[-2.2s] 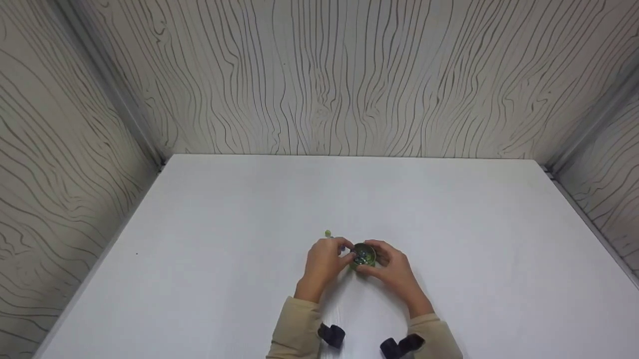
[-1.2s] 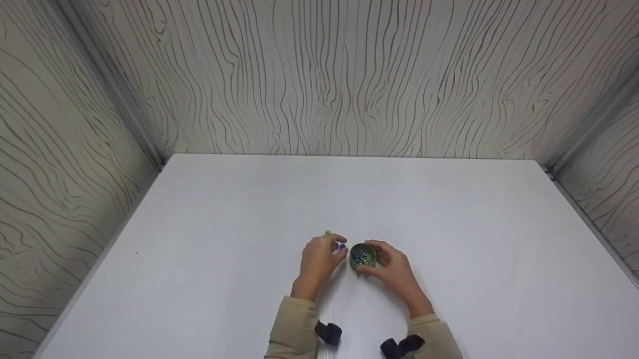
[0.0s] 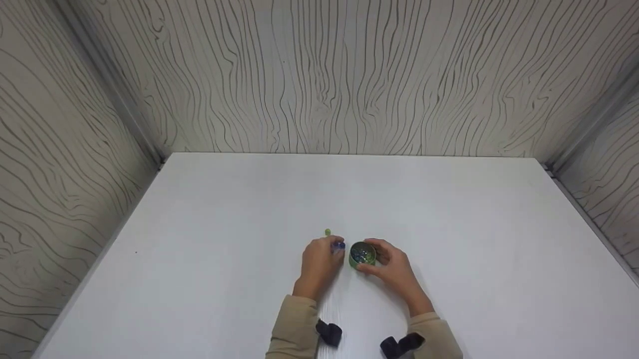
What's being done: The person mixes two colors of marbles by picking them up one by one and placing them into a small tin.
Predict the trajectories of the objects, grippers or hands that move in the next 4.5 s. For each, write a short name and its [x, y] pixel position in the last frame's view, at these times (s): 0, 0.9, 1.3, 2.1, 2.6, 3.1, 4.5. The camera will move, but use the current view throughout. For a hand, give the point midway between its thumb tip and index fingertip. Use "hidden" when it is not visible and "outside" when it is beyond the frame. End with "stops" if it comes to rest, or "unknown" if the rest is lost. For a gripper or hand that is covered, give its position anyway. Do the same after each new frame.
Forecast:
blue glass marble: [341, 245] [343, 249] [344, 249] [346, 246] [347, 244] [352, 245] [355, 249]

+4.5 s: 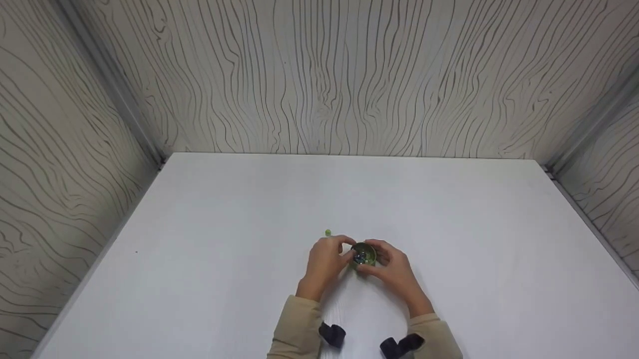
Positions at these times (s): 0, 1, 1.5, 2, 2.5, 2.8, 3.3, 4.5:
left hand: [361, 257] [352, 254] [348, 254] stops

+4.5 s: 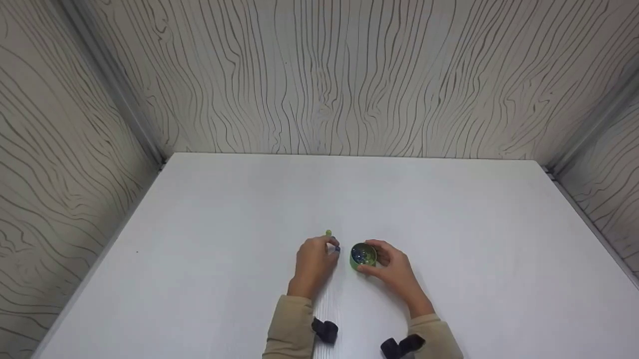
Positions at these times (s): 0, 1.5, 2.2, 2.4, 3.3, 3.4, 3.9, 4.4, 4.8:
blue glass marble: [337, 249] [346, 247] [351, 249] [356, 249] [363, 253] [364, 254] hidden hidden hidden
left hand: [346, 257] [354, 256] [359, 257] [363, 259] [370, 263] [371, 264] [371, 264] [369, 261] [365, 259]

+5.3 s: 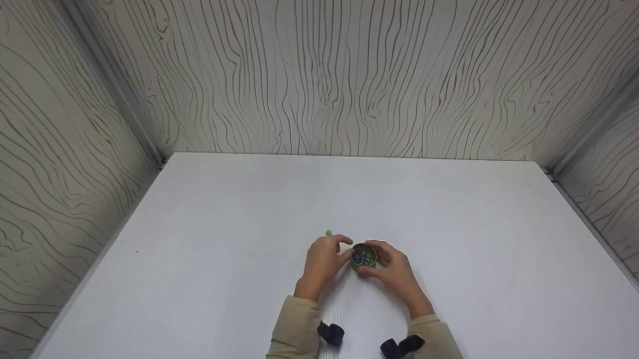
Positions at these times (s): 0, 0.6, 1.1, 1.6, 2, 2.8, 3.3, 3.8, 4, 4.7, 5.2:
blue glass marble: [333, 239] [333, 239] [333, 239] [333, 239] [335, 242] [337, 246] [338, 246] [339, 245] [340, 245] [342, 242] [347, 242]
left hand: [359, 256] [347, 251] [341, 250] [340, 250] [342, 252] [345, 255] [346, 255] [347, 254] [347, 254] [350, 252] [355, 252]

